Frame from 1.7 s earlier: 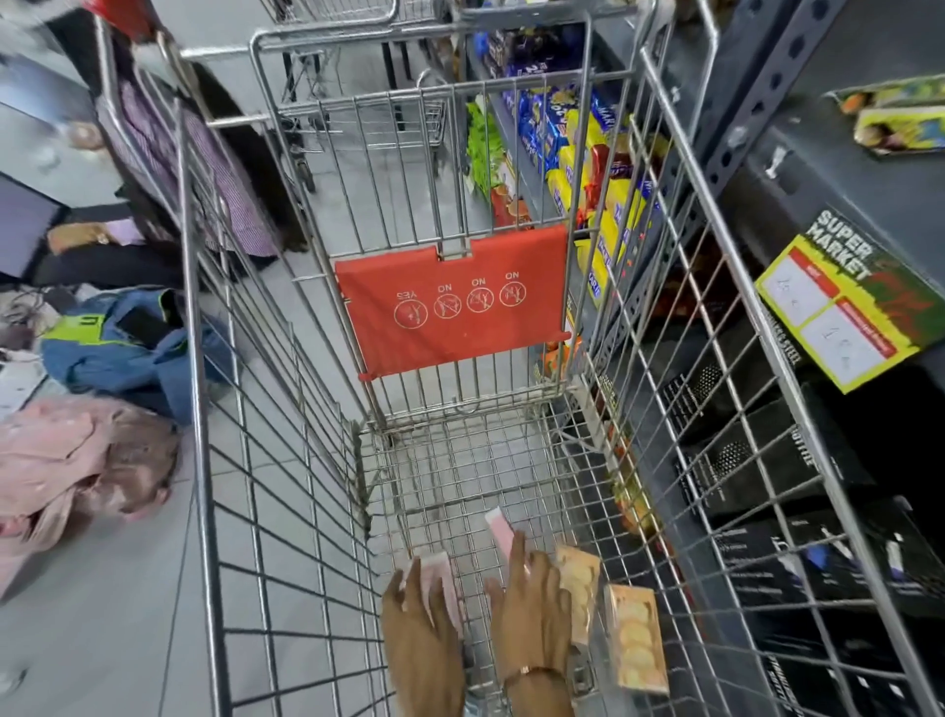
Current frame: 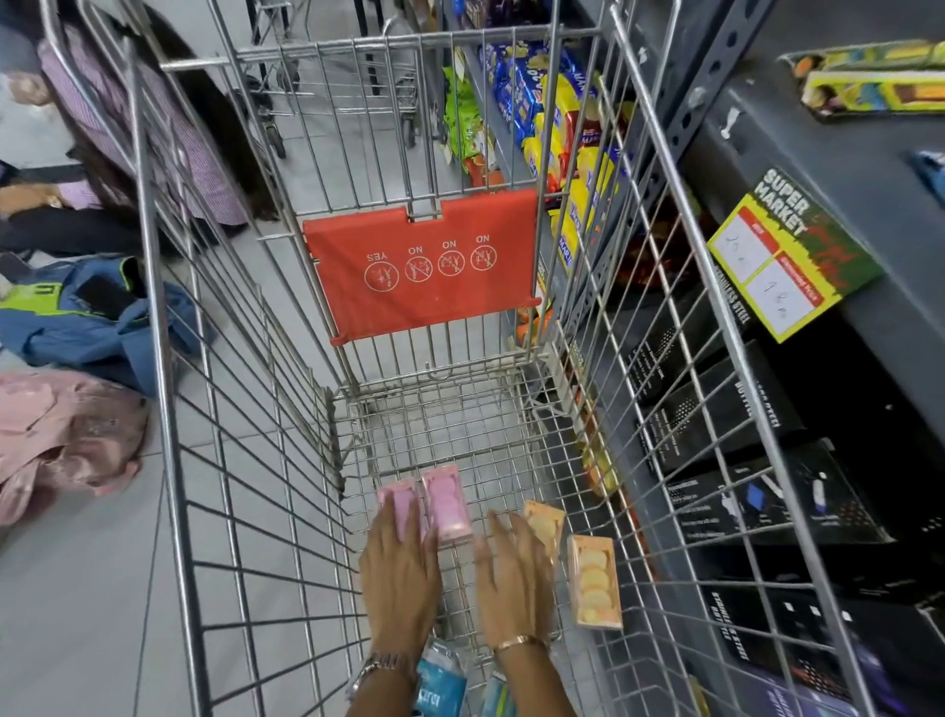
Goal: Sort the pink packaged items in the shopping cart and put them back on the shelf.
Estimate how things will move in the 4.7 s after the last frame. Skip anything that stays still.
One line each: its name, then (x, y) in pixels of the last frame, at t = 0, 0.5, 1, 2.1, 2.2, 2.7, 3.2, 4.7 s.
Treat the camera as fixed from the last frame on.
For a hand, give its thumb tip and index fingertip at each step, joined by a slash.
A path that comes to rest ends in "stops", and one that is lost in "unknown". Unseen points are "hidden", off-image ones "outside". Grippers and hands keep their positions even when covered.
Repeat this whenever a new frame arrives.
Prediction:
yellow packet: (543, 531) (525, 517) (509, 504) stops
yellow packet: (594, 581) (574, 543) (556, 507) stops
blue-green packet: (439, 683) (439, 683) (439, 683) (454, 611) (450, 614) (445, 612) hidden hidden
blue-green packet: (498, 698) (498, 698) (498, 698) (498, 698) (498, 698) (527, 635) stops

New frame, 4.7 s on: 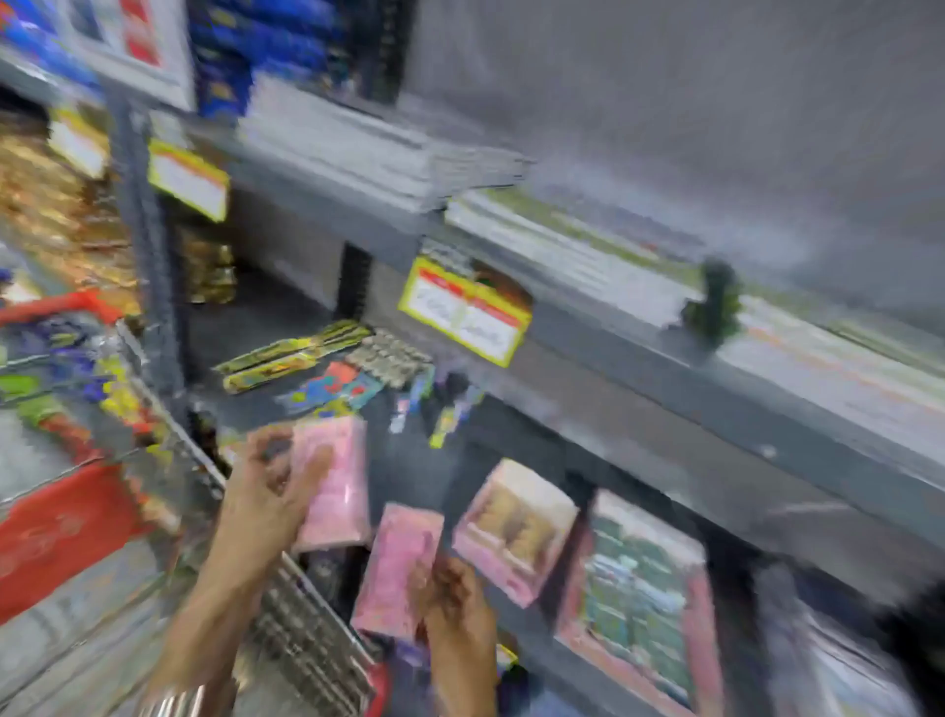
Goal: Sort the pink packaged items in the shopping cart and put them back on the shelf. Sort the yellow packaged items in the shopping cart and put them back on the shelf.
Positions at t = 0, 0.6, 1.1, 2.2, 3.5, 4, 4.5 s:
pink packet: (331, 482) (504, 520) (506, 518) hidden (491, 488) hidden hidden
pink packet: (399, 569) (540, 542) (546, 540) hidden (533, 515) hidden hidden
yellow packet: (180, 697) (180, 697) (180, 697) (180, 697) (388, 511) (503, 500) (507, 491)
yellow packet: (226, 666) (226, 666) (226, 666) (226, 666) (485, 560) (541, 532) (547, 507)
left hand: (346, 462)/(333, 446) (500, 498)/(498, 481) (495, 537)/(496, 522) (166, 710)/(110, 709) (421, 556)/(402, 453) (504, 534)/(515, 467) (496, 526)/(518, 490)
right hand: (421, 581)/(429, 576) (556, 531)/(563, 516) (534, 560)/(530, 553) (199, 671)/(243, 631) (440, 593)/(465, 549) (518, 552)/(542, 519) (517, 532)/(541, 510)

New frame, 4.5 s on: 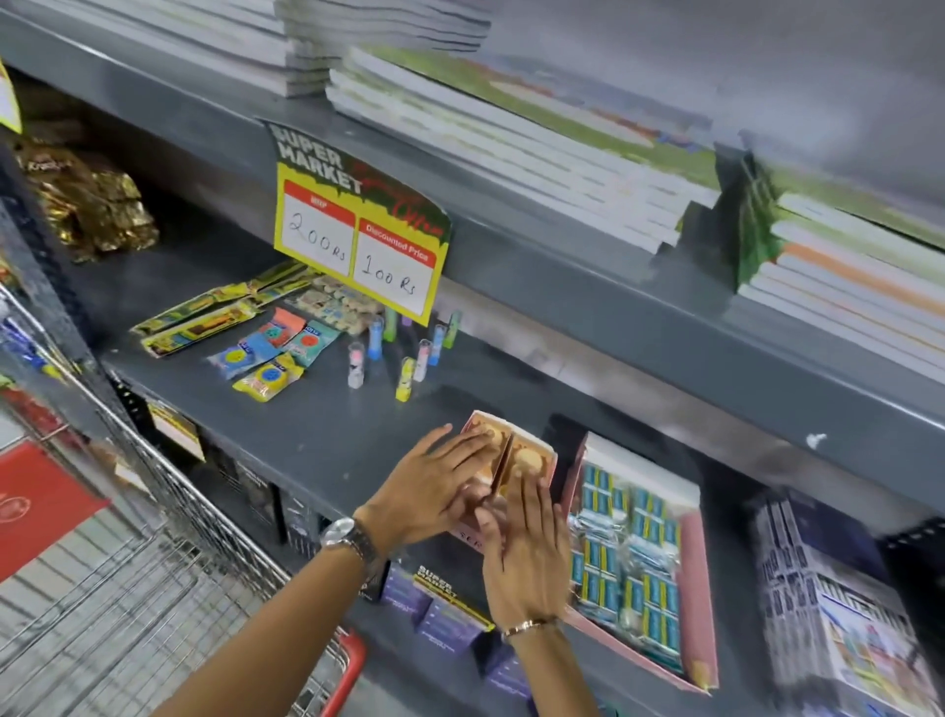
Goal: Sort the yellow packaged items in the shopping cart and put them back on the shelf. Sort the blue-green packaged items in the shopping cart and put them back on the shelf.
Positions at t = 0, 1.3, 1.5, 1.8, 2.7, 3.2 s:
blue-green packet: hidden outside outside outside (615, 582) (622, 575)
blue-green packet: hidden outside outside (205, 692) (658, 607) (670, 598)
left hand: (469, 492)/(493, 449) outside outside outside (611, 561)/(613, 524) (619, 592)/(626, 537)
right hand: (488, 506)/(519, 472) outside/(242, 682) outside/(232, 704) (184, 703)/(214, 669) (694, 578)/(680, 584) (646, 637)/(657, 586)

